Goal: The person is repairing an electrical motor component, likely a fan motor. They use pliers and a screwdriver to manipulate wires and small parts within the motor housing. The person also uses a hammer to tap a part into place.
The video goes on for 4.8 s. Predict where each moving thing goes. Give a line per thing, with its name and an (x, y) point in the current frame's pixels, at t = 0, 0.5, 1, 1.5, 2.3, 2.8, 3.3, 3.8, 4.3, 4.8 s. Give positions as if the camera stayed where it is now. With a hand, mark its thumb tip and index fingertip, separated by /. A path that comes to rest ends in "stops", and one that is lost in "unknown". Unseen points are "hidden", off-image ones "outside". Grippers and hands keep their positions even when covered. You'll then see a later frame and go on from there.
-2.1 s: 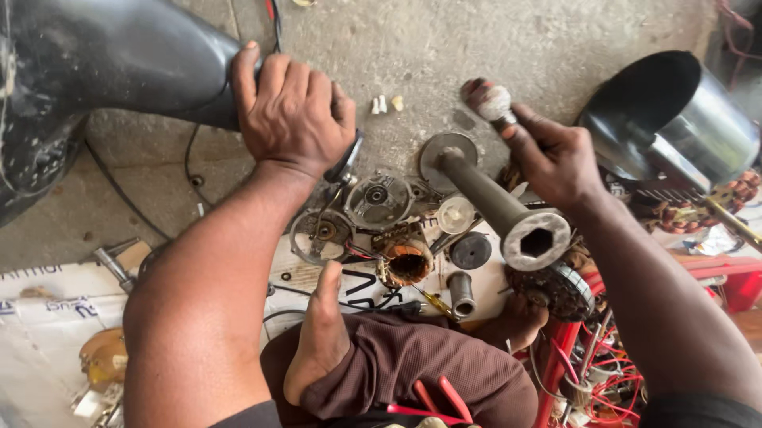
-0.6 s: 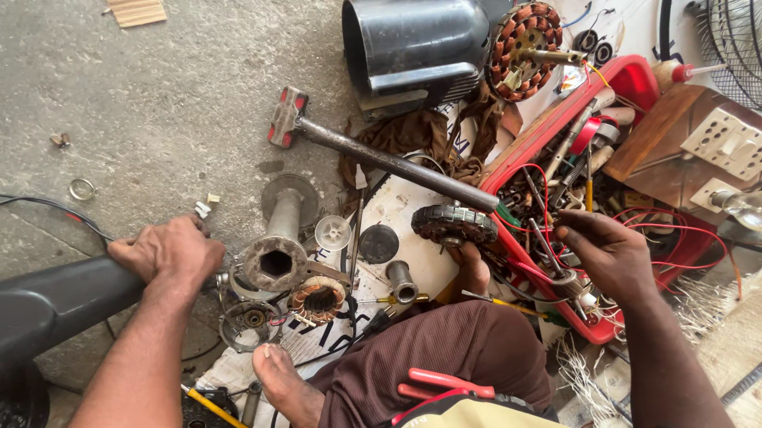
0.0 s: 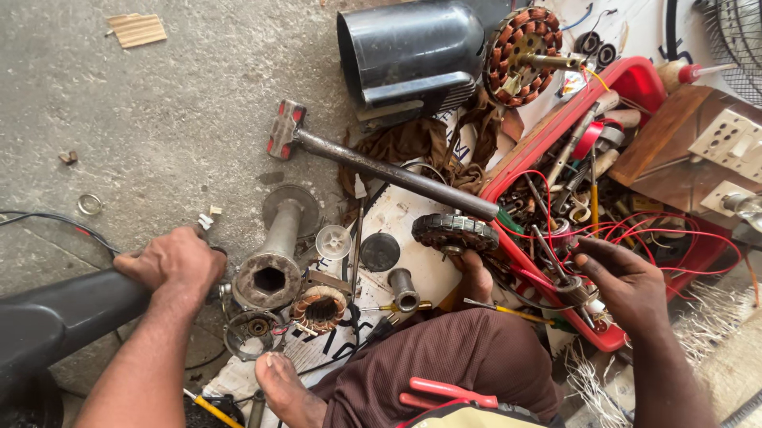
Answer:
round silver motor end cover: (254, 334) (254, 334) (254, 334) (254, 334) (272, 324) (275, 320) (275, 324) (276, 321) (270, 322) (269, 324)
curved brass link arm: (258, 296) (258, 296) (258, 296) (258, 296) (258, 296) (270, 300) (247, 316) (253, 295) (255, 288) (255, 288)
left hand: (207, 262)/(195, 256) (213, 234)/(205, 225) (237, 385)/(229, 365) (289, 383)/(294, 373) (285, 316)/(271, 325) (287, 318)/(274, 320) (283, 322)/(275, 322) (283, 319)/(275, 321) stops
right hand: (583, 259)/(583, 241) (587, 265)/(589, 245) (403, 341)/(392, 322) (322, 373)/(307, 362) (298, 303)/(298, 294) (292, 306)/(288, 294) (282, 309)/(280, 298) (281, 270)/(274, 277) (294, 314)/(277, 300) (284, 316)/(275, 307)

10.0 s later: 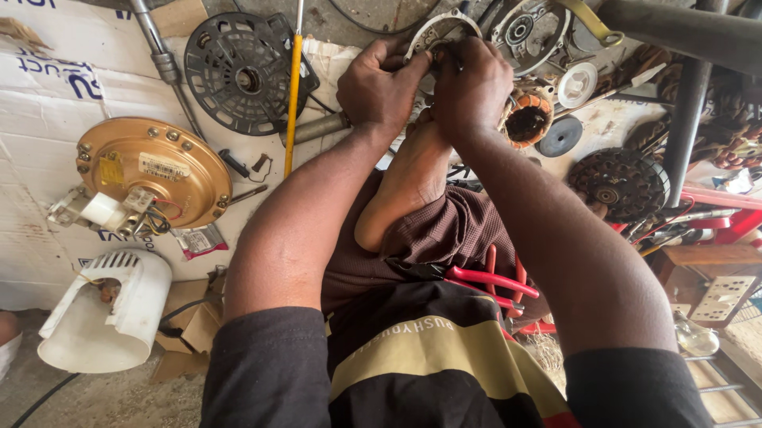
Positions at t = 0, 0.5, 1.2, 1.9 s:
left hand: (425, 57)/(410, 49) (426, 51)/(400, 42) (421, 57)/(399, 53) (430, 68)/(426, 44)
right hand: (444, 51)/(448, 53) (442, 65)/(443, 46) (469, 87)/(469, 61) (567, 283)/(569, 267)

